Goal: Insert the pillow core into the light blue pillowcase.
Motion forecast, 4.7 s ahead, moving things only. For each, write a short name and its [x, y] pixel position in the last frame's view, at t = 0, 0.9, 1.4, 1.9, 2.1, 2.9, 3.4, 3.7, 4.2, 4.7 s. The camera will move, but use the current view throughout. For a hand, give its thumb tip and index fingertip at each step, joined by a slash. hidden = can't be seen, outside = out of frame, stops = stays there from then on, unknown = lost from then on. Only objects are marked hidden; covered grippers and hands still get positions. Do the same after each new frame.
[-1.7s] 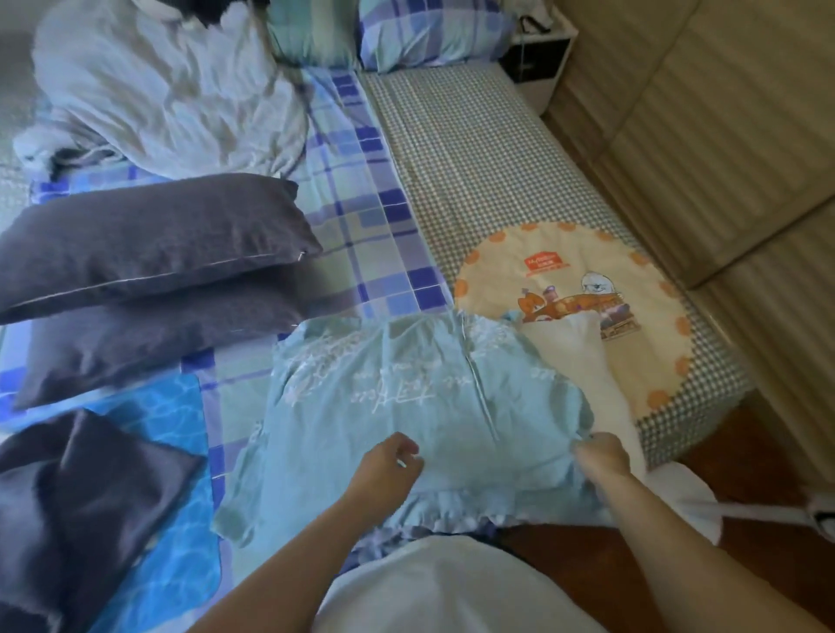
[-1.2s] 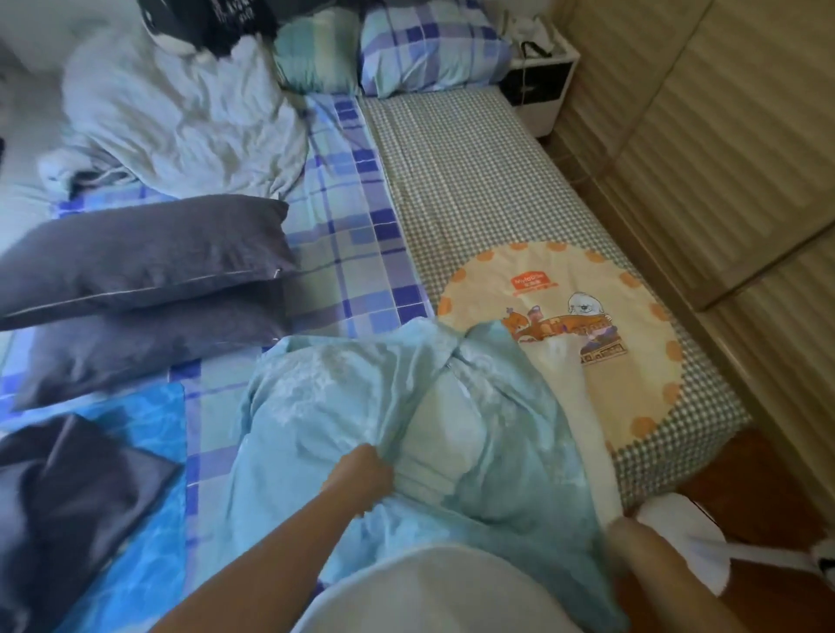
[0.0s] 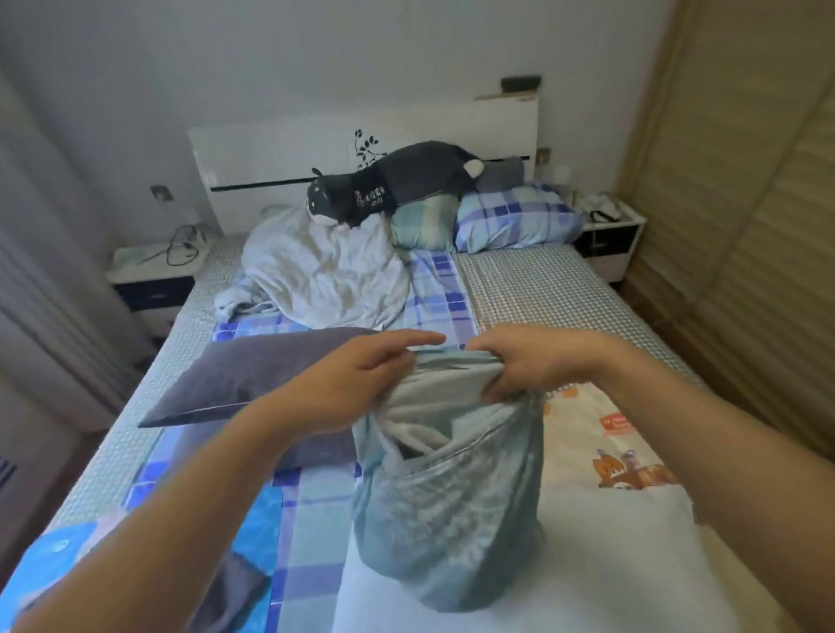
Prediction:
light blue pillowcase: [447, 476] [396, 367] [400, 390] [406, 387] [403, 387] [397, 408] [408, 376] [428, 396] [402, 419] [417, 429]
left hand: [415, 359]/[450, 348] [376, 279]/[398, 203] [374, 275]/[394, 244] [385, 300]/[415, 245] [378, 263]/[404, 244] [392, 352]/[421, 302] [389, 315]/[392, 288] [377, 312]/[381, 291] [393, 300]/[385, 292] [376, 312]/[379, 288]
right hand: [483, 403]/[475, 386] [434, 243]/[418, 174] [421, 291]/[379, 266] [454, 263]/[426, 262] [396, 305]/[384, 269] [434, 299]/[425, 272] [411, 274]/[402, 250] [453, 273]/[433, 258] [409, 303]/[406, 301] [381, 338]/[387, 298]

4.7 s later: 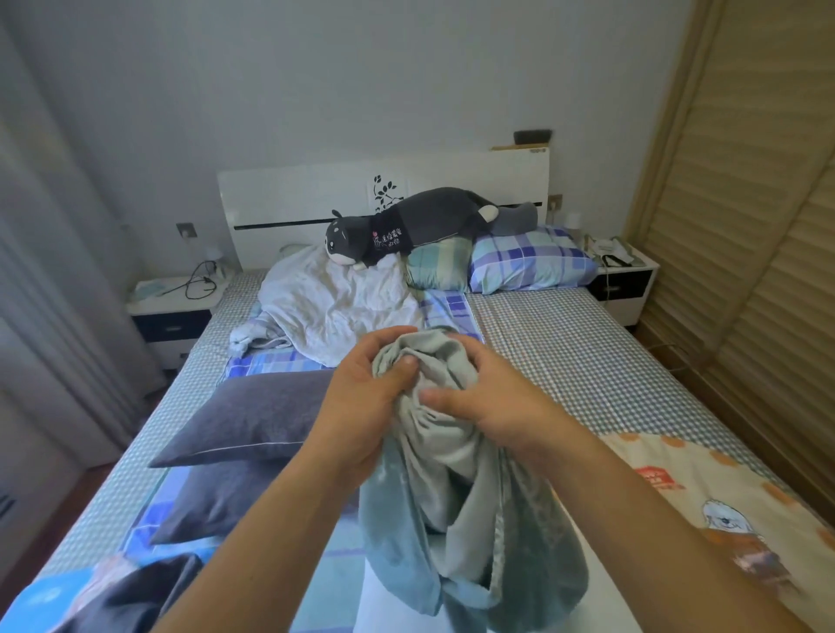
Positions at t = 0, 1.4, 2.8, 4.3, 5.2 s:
light blue pillowcase: [457, 489] [390, 496] [297, 574] [383, 595] outside
white pillow core: [594, 607] [594, 607] outside outside outside
left hand: [415, 362]/[418, 336] [345, 392]/[349, 373] [282, 554]/[291, 530] outside outside
right hand: [420, 389]/[424, 347] [393, 410]/[373, 344] [415, 624]/[412, 613] [451, 595]/[425, 554] [493, 574]/[474, 597]

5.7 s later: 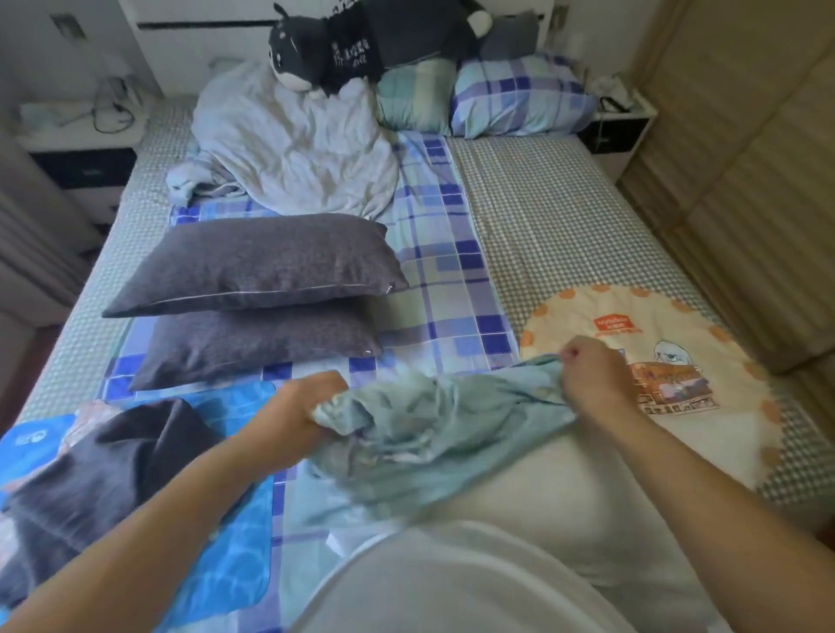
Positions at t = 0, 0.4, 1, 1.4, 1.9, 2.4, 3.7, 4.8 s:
light blue pillowcase: [437, 431] [461, 425] [459, 441] [460, 415] [473, 371] [503, 346] [491, 306] [371, 446]
white pillow core: [568, 502] [568, 502] [568, 502] [568, 502] [554, 498] [571, 478] [575, 453] [533, 436]
left hand: [345, 427]/[341, 417] [358, 365]/[345, 370] [420, 399]/[408, 364] [357, 418]/[359, 455] [301, 440]/[305, 452] [373, 401]/[384, 387] [467, 429]/[433, 402] [342, 532]/[350, 526]
right hand: [570, 374]/[562, 374] [637, 454]/[638, 440] [440, 402]/[446, 401] [472, 373]/[471, 358] [589, 271]/[592, 282] [606, 218]/[604, 218] [570, 185]/[570, 211] [471, 477]/[467, 463]

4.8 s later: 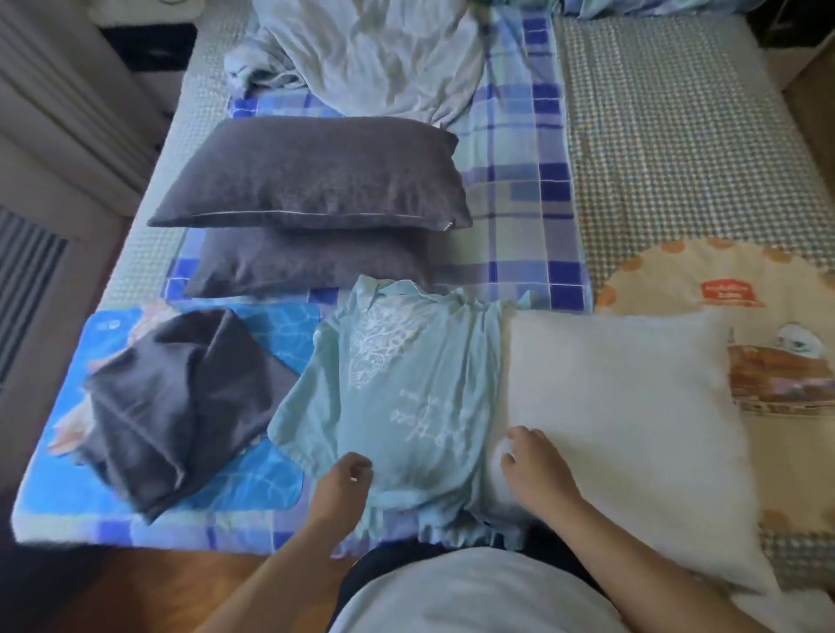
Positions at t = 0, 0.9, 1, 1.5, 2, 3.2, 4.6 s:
light blue pillowcase: [404, 398] [408, 399] [408, 397] [409, 411] [414, 419] [417, 416] [439, 396]
left hand: [365, 476]/[373, 473] [352, 427]/[357, 426] [345, 422]/[347, 426] [368, 482]/[367, 490] [354, 532]/[356, 529] [364, 446]/[372, 450] [384, 491]/[373, 472]
right hand: [509, 453]/[508, 435] [489, 470]/[494, 451] [497, 470]/[501, 454] [500, 465]/[502, 453] [498, 456]/[502, 463] [480, 532]/[486, 520] [533, 395]/[542, 405]

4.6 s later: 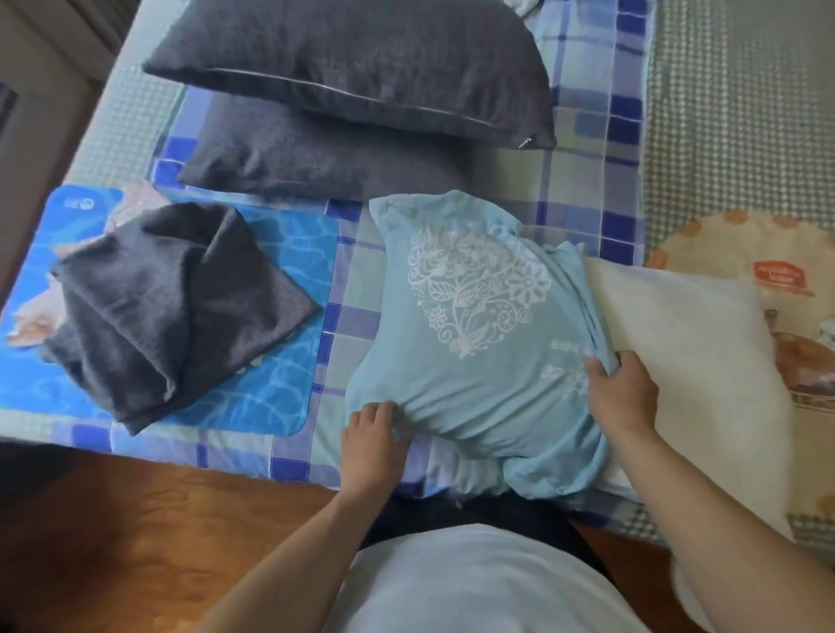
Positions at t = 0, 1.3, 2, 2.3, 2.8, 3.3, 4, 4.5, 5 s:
light blue pillowcase: [480, 342] [484, 365] [524, 355] [525, 348] [517, 336] [506, 349] [528, 346] [466, 349] [487, 373]
white pillow core: [672, 365] [672, 365] [672, 365] [672, 365] [720, 334] [698, 368] [743, 345] [680, 417] [699, 473]
left hand: [405, 433]/[394, 411] [353, 365]/[346, 375] [467, 303]/[459, 294] [470, 300]/[455, 309] [543, 344]/[545, 353] [493, 307]/[496, 306] [484, 259]/[467, 268] [347, 311]/[330, 306] [492, 302]/[474, 274]
right hand: [593, 354]/[599, 367] [654, 499]/[647, 490] [667, 279]/[671, 278] [640, 266]/[667, 263] [592, 279]/[609, 304] [604, 317]/[606, 332] [643, 325]/[656, 335] [662, 286]/[672, 279] [618, 376]/[641, 368]

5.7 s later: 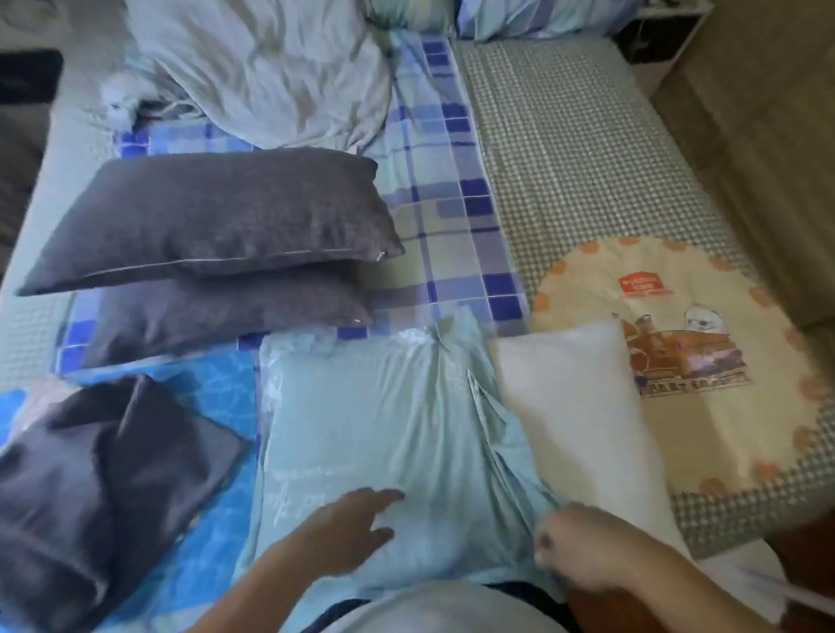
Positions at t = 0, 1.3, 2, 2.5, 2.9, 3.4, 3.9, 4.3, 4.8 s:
light blue pillowcase: [398, 457] [523, 431] [532, 440] [514, 451] [603, 484] [546, 594] outside hidden [533, 410]
white pillow core: [574, 424] hidden hidden hidden outside [739, 488] [778, 311] hidden [754, 258]
left hand: [388, 527]/[405, 489] [517, 376]/[504, 347] [558, 475]/[555, 435] [517, 514]/[514, 455] [737, 534]/[766, 423] [493, 444]/[579, 301] unknown
right hand: [537, 548]/[544, 550] [657, 304]/[658, 297] [689, 519]/[696, 532] [695, 524]/[680, 516] [691, 480]/[702, 485] [688, 256]/[666, 274] outside unknown

